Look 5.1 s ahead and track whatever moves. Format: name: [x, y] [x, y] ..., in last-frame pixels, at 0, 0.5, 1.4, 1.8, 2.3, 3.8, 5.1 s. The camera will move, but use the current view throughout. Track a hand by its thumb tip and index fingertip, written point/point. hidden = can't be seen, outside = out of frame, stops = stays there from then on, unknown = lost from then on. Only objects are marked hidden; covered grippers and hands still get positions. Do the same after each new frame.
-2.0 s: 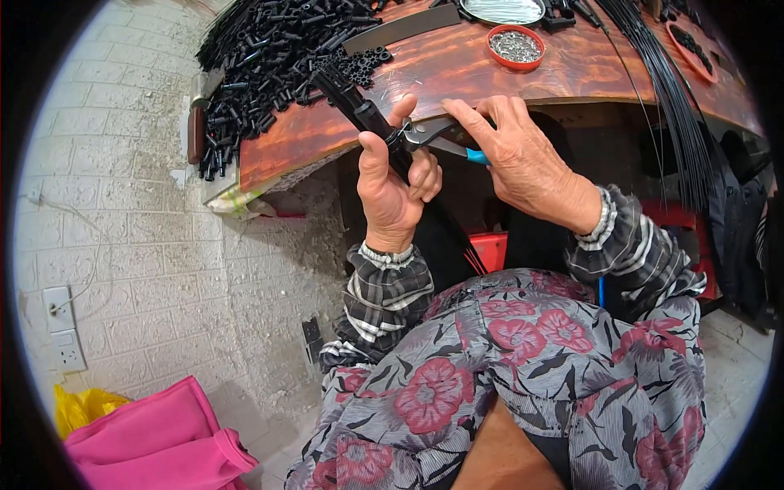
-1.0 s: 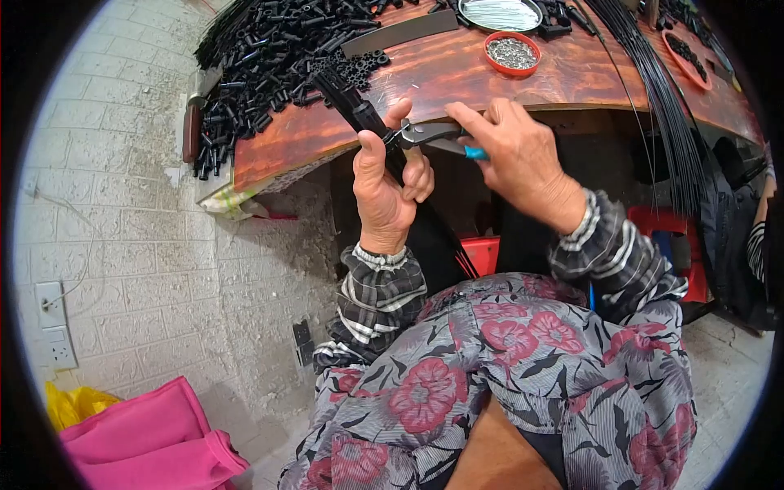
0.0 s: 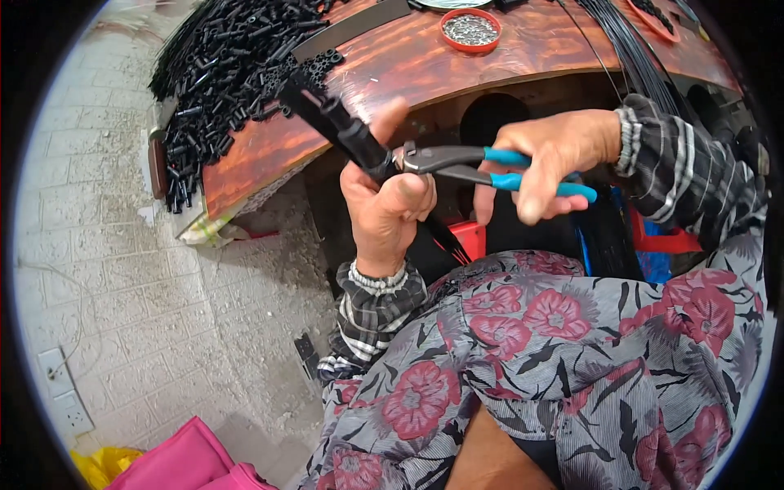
bundle of black umbrella ribs: [385, 171] [381, 178] [391, 166] [391, 167] [386, 164] stops
blue-handled pliers: [478, 165] [477, 167] [481, 140] [470, 135] [443, 133] [447, 123] [440, 121]
left hand: [431, 193]/[424, 132] [418, 188]/[421, 125] [439, 176]/[435, 126] [326, 154]/[429, 123] [321, 154]/[416, 122] [327, 145]/[413, 114] [330, 146]/[408, 117]
right hand: [534, 219]/[511, 208] [530, 227]/[512, 199] [538, 158]/[505, 134] [516, 163]/[482, 140] [499, 145]/[450, 94] [486, 123]/[460, 70] [476, 119]/[483, 104]

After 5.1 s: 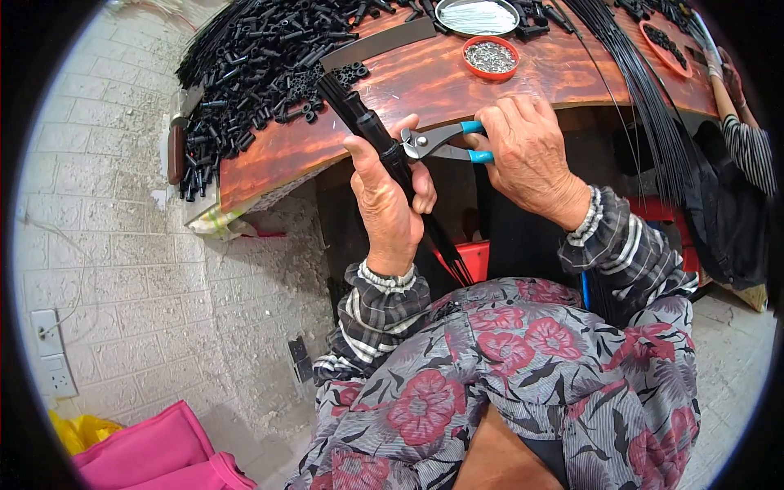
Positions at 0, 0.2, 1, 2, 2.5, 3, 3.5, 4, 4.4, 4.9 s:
blue-handled pliers: [456, 142] [452, 143] [483, 20] [494, 9] [513, 38] [448, 78] [463, 77] [461, 92] [468, 82] [439, 101]
left hand: [349, 156]/[425, 135] [345, 157]/[424, 135] [346, 168]/[410, 138] [369, 151]/[414, 139] [383, 157]/[419, 136] [426, 161]/[422, 135] [366, 150]/[419, 124] [367, 149]/[416, 126] [370, 149]/[423, 125] [374, 149]/[428, 133]
right hand: [490, 143]/[497, 129] [488, 150]/[496, 131] [506, 60]/[509, 47] [506, 55]/[504, 47] [486, 109]/[479, 84] [448, 168]/[433, 147] [431, 145]/[420, 134] [438, 150]/[425, 138] stops

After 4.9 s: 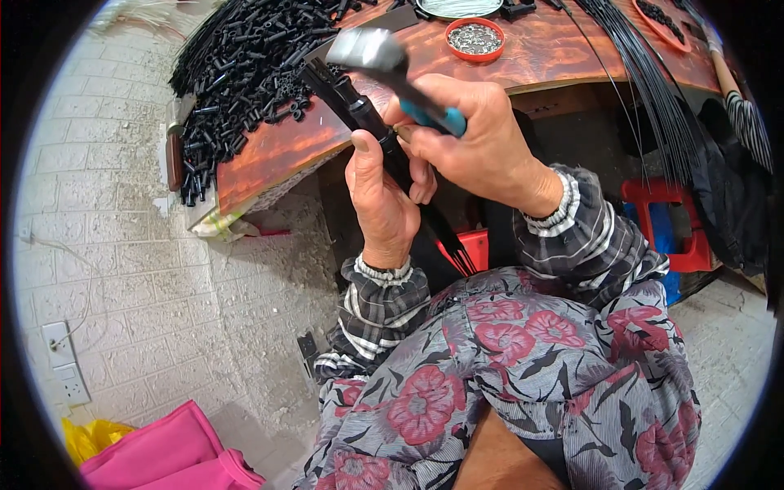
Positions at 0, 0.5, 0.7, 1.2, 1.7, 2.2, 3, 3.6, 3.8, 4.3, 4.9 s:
bundle of black umbrella ribs: [399, 168] [386, 180] [384, 184] [383, 184] [379, 184] [379, 188] [371, 182] [295, 225] [310, 217] [378, 211] [417, 167]
blue-handled pliers: [410, 92] [440, 108] [449, 140] [428, 144] [424, 146] [424, 135] [406, 142] [398, 95] stops
left hand: [355, 145]/[412, 125] [332, 159]/[397, 112] [332, 163]/[399, 118] [332, 160]/[405, 128] [333, 160]/[398, 128] [324, 165]/[400, 125] [313, 159]/[375, 120] [210, 247]/[254, 169] [199, 269]/[207, 197] [234, 243]/[233, 187] [460, 487]/[476, 465]
right hand: [420, 142]/[406, 130] [464, 151]/[482, 145] [498, 143]/[510, 133] [503, 136]/[465, 100] [474, 147]/[480, 132] [484, 129]/[494, 105] [450, 148]/[470, 133] [411, 261]/[427, 249] [420, 292]/[424, 282] [437, 254]/[414, 176] [428, 220]/[448, 205]

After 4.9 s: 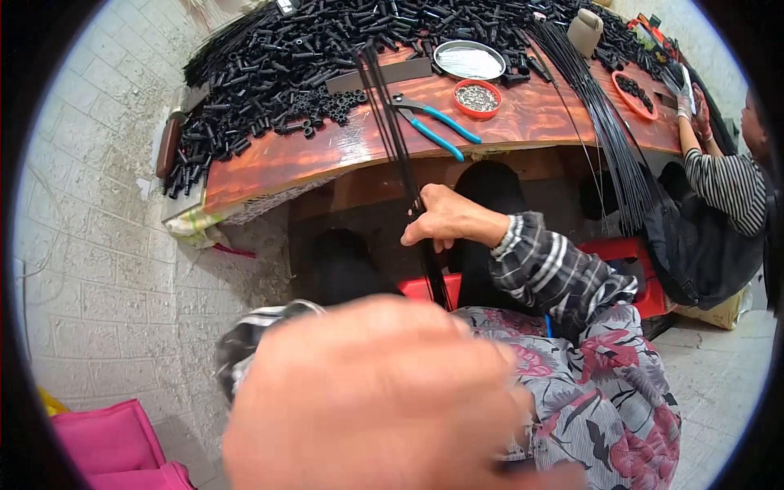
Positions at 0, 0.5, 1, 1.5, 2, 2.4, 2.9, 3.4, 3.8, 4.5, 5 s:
bundle of black umbrella ribs: [414, 202] [418, 193] [411, 188] [408, 175] [401, 181] [399, 182] [406, 185] [410, 178] [418, 174] [423, 174] [404, 187]
left hand: [505, 438]/[511, 419] [195, 420]/[195, 407] [391, 127]/[389, 119] [367, 93]/[397, 112] [349, 86]/[355, 100] [350, 84]/[364, 94] [362, 100]/[362, 94] [391, 96]/[391, 89] [323, 156]/[317, 145] [329, 159]/[322, 160] [295, 88]/[301, 84]
right hand: [416, 250]/[435, 242] [419, 240]/[437, 240] [417, 263]/[444, 252] [393, 111]/[391, 101] [375, 107]/[381, 101] [379, 109]/[376, 109] [379, 118]/[378, 118] [410, 108]/[394, 102] [417, 96]/[404, 94] [420, 107]/[406, 104] [386, 124]/[375, 124]

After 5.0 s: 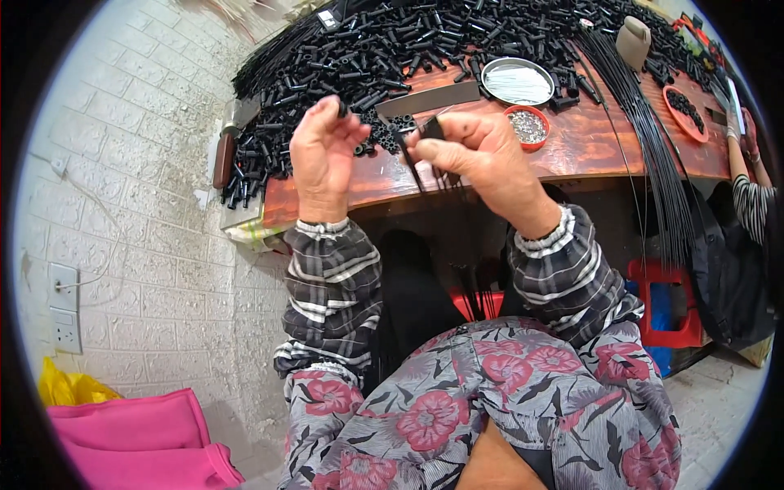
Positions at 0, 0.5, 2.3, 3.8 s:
bundle of black umbrella ribs: [451, 223] [443, 220] [440, 222] [429, 240]
small black plastic notched ring: [342, 109] [376, 108] [386, 117] [366, 153]
left hand: [339, 112]/[345, 107] [367, 105]/[380, 98] [392, 134]/[399, 114] [356, 182]/[399, 143]
right hand: [431, 159]/[420, 156] [405, 154]/[407, 161] [410, 154]/[417, 158] [399, 178]/[389, 186]

